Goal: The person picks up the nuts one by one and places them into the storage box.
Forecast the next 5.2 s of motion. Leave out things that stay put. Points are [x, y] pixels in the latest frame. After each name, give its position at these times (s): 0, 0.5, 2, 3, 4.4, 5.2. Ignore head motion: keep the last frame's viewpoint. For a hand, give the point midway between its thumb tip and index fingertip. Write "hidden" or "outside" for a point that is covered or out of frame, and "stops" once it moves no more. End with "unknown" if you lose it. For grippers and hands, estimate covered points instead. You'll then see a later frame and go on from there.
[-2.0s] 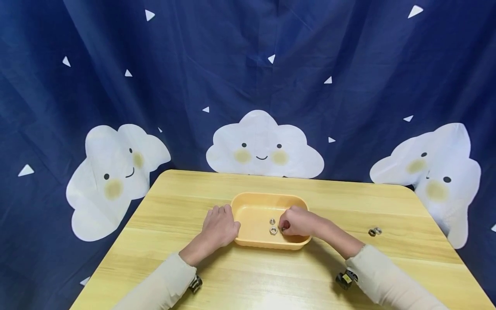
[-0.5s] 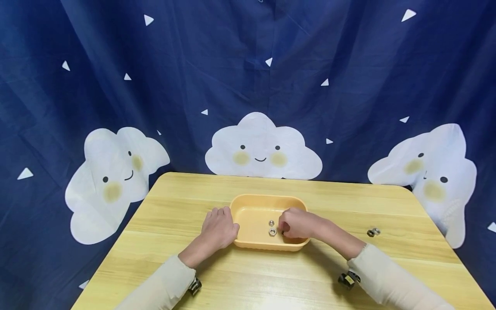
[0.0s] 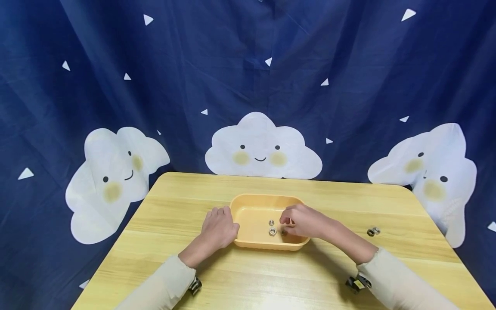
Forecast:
right hand: [283, 227] [293, 221] [326, 219] [348, 220] [372, 227] [374, 230]

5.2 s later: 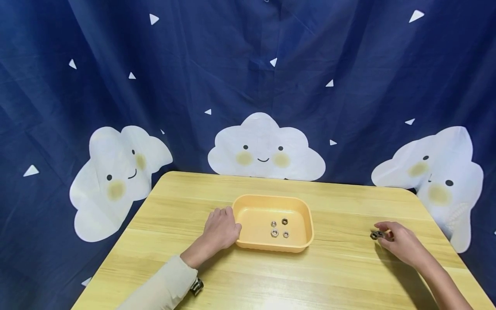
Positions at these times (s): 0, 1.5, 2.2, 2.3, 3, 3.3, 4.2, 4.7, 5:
silver hex nut: [380, 233] [379, 232] [379, 232] [379, 232] [381, 228] [384, 226] [371, 217] [361, 214] [350, 211]
right hand: [377, 233] [378, 232] [379, 233] [379, 233] [382, 231] [382, 229] [369, 219] [358, 216] [348, 212]

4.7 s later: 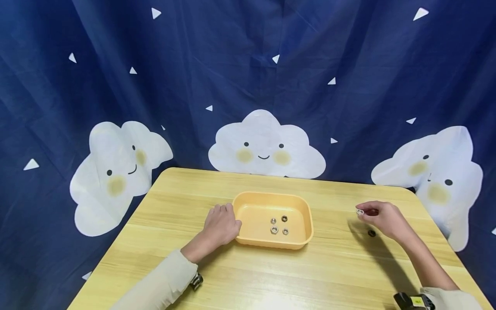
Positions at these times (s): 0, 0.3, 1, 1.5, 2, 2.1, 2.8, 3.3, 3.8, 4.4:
silver hex nut: [360, 212] [350, 209] [333, 207] [320, 205] [308, 206] [306, 207] [295, 214] [293, 217] [293, 220] [293, 222]
right hand: [358, 214] [347, 210] [332, 207] [319, 207] [307, 208] [305, 209] [294, 217] [290, 221] [294, 224] [297, 222]

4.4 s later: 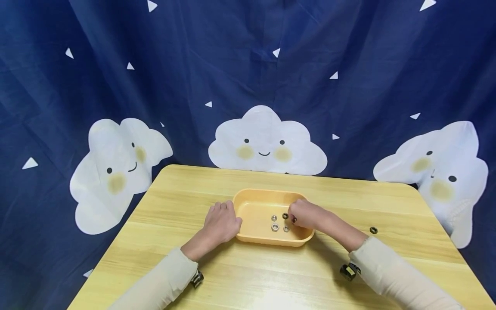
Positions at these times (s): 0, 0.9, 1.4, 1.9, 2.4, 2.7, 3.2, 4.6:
right hand: [298, 220] [294, 224] [292, 213] [304, 209] [317, 210] [325, 212] [337, 215] [357, 223]

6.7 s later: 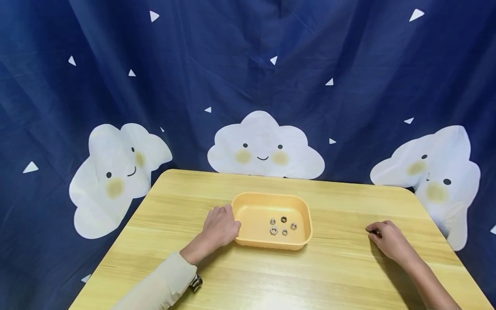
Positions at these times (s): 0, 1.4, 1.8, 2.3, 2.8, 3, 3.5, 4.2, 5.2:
dark hex nut: [370, 232] [369, 231] [365, 228] [360, 220] [351, 214] [348, 213] [342, 209] [328, 207] [310, 206]
right hand: [369, 234] [368, 233] [366, 230] [357, 222] [349, 217] [346, 215] [340, 211] [327, 208] [309, 208]

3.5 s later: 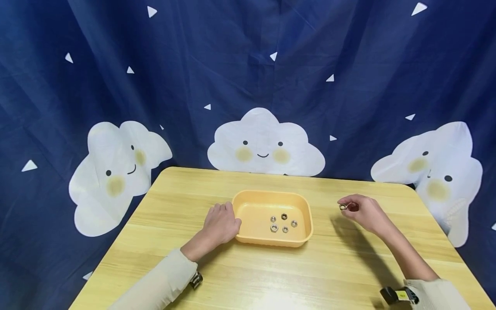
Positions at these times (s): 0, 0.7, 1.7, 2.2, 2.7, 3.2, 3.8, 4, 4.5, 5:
dark hex nut: [343, 207] [329, 204] [310, 203] [300, 202] [291, 202] [282, 203] [274, 206] [271, 209] [272, 213] [271, 213]
right hand: [340, 209] [327, 205] [310, 206] [299, 204] [289, 204] [280, 205] [273, 209] [271, 213] [270, 217] [271, 218]

